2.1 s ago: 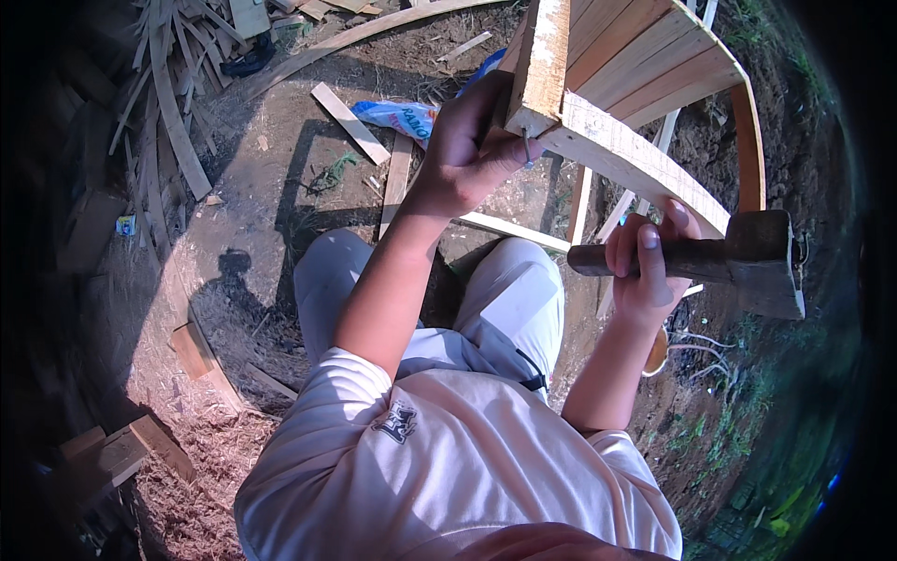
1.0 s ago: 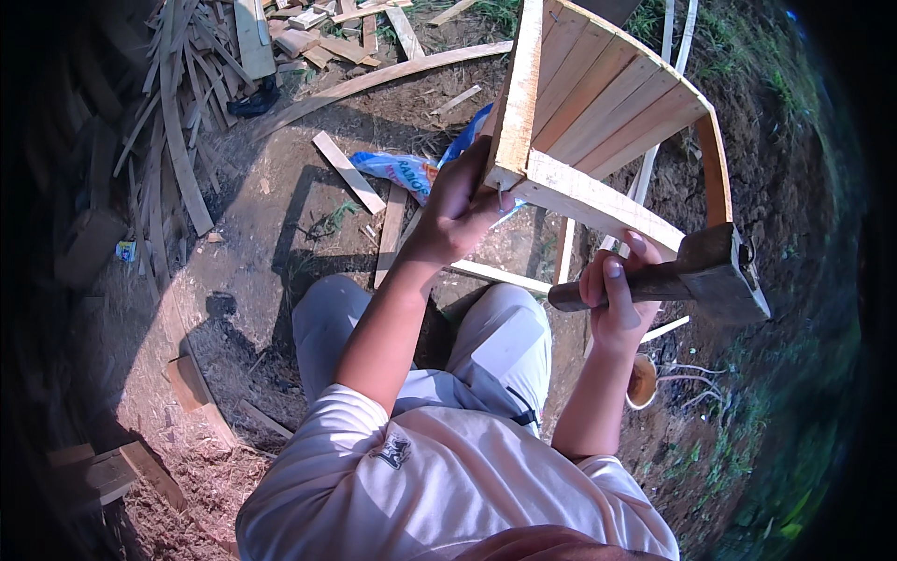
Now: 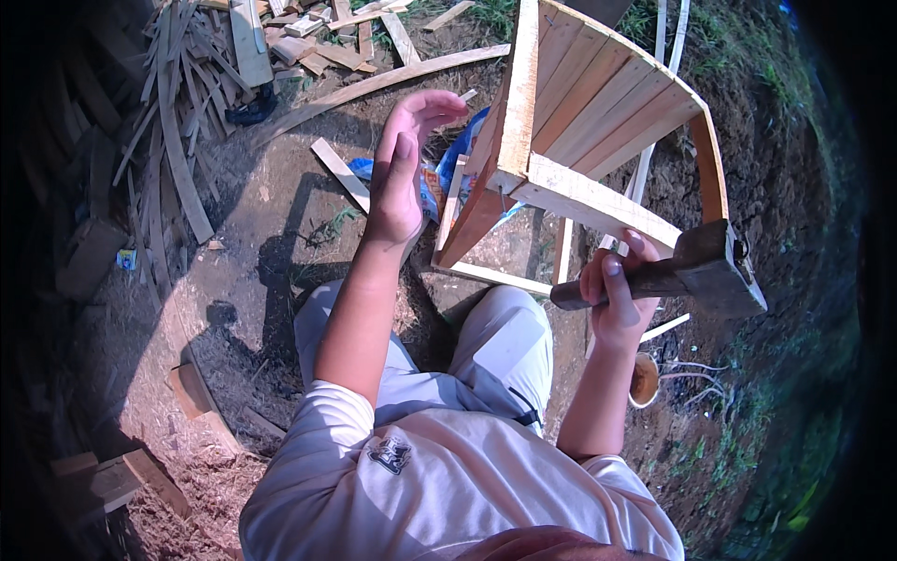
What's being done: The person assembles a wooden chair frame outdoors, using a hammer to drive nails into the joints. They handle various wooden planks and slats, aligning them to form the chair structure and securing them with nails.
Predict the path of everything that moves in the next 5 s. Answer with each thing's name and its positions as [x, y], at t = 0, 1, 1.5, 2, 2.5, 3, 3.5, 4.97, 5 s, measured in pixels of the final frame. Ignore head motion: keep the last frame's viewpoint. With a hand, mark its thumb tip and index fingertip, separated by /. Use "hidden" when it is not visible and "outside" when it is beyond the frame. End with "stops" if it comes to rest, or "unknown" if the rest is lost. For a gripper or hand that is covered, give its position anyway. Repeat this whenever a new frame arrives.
wooden chair frame: [589, 133] [583, 133] [579, 129] [576, 133] [584, 134] [573, 131] [561, 122] [556, 109] [558, 110]
hatchet with dark handle: [681, 276] [680, 273] [681, 271] [681, 272] [681, 271] [671, 270] [667, 298] [599, 252] [603, 248]
left hand: [427, 139]/[451, 94] [531, 199]/[535, 130] [533, 199]/[501, 101] [533, 201]/[507, 94] [538, 204]/[519, 98] [510, 202]/[503, 129] [535, 212]/[522, 129] [532, 182]/[526, 125] [535, 181]/[529, 125]
right hand: [605, 264]/[625, 231] [614, 259]/[633, 221] [616, 258]/[634, 220] [615, 262]/[636, 226] [609, 263]/[629, 226] [600, 277]/[607, 252] [596, 292]/[632, 257] [603, 309]/[609, 258] [605, 308]/[614, 256]

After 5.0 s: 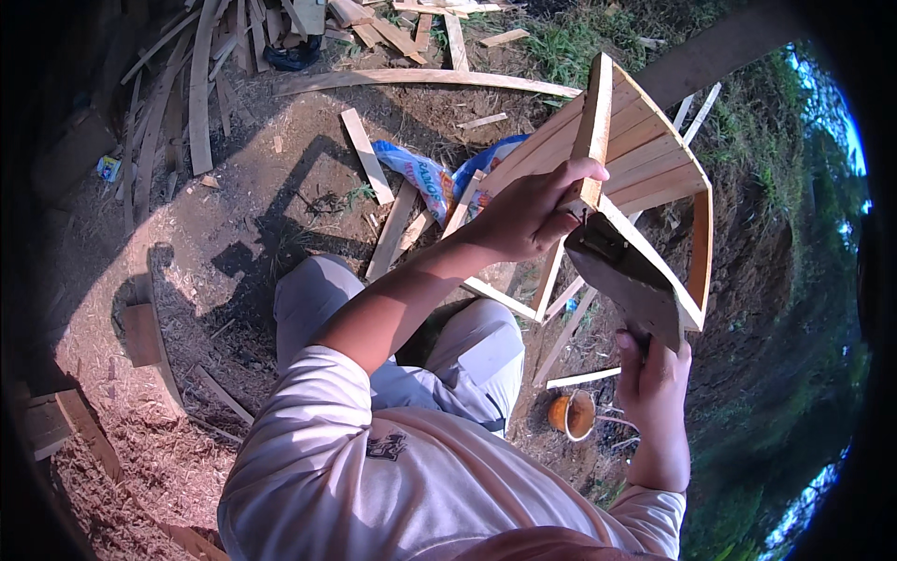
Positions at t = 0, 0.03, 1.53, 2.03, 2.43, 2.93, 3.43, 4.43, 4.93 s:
wooden chair frame: [628, 171] [628, 172] [569, 161] [573, 157] [625, 183] [608, 189] [598, 196] [581, 206] [592, 194]
hatchet with dark handle: [631, 288] [635, 286] [702, 341] [661, 288] [720, 323] [692, 328] [624, 333] [637, 325] [562, 478]
left hand: [589, 220]/[600, 174] [589, 219]/[602, 175] [609, 244]/[616, 189] [604, 234]/[613, 182] [594, 271]/[607, 186] [501, 249]/[576, 181] [517, 213]/[530, 215] [465, 250]/[492, 251] [469, 214]/[516, 215]
right hand: [621, 332]/[639, 294] [624, 331]/[644, 292] [647, 351]/[655, 335] [629, 334]/[640, 322] [685, 333]/[695, 310] [674, 332]/[669, 309] [608, 347]/[608, 356] [628, 331]/[630, 345] [548, 436]/[515, 453]

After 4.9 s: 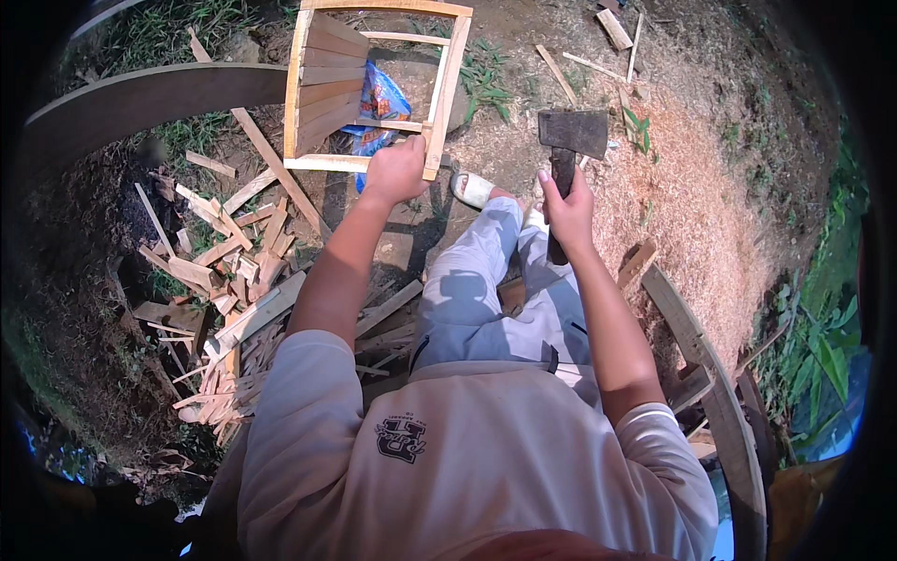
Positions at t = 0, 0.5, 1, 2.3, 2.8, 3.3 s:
wooden chair frame: [367, 87] [368, 78] [376, 83] stops
hatchet with dark handle: [568, 154] [567, 243] [501, 215] [443, 167] [449, 162] [475, 191]
left hand: [431, 178]/[419, 149] [417, 171]/[440, 151] [409, 167]/[439, 124] [409, 169]/[440, 122] [416, 164]/[441, 117] [430, 167]/[440, 133]
right hand: [542, 175]/[549, 177] [545, 249]/[546, 256] [473, 210]/[479, 217] [427, 151]/[422, 152] [432, 146]/[427, 149] [451, 191]/[450, 193]

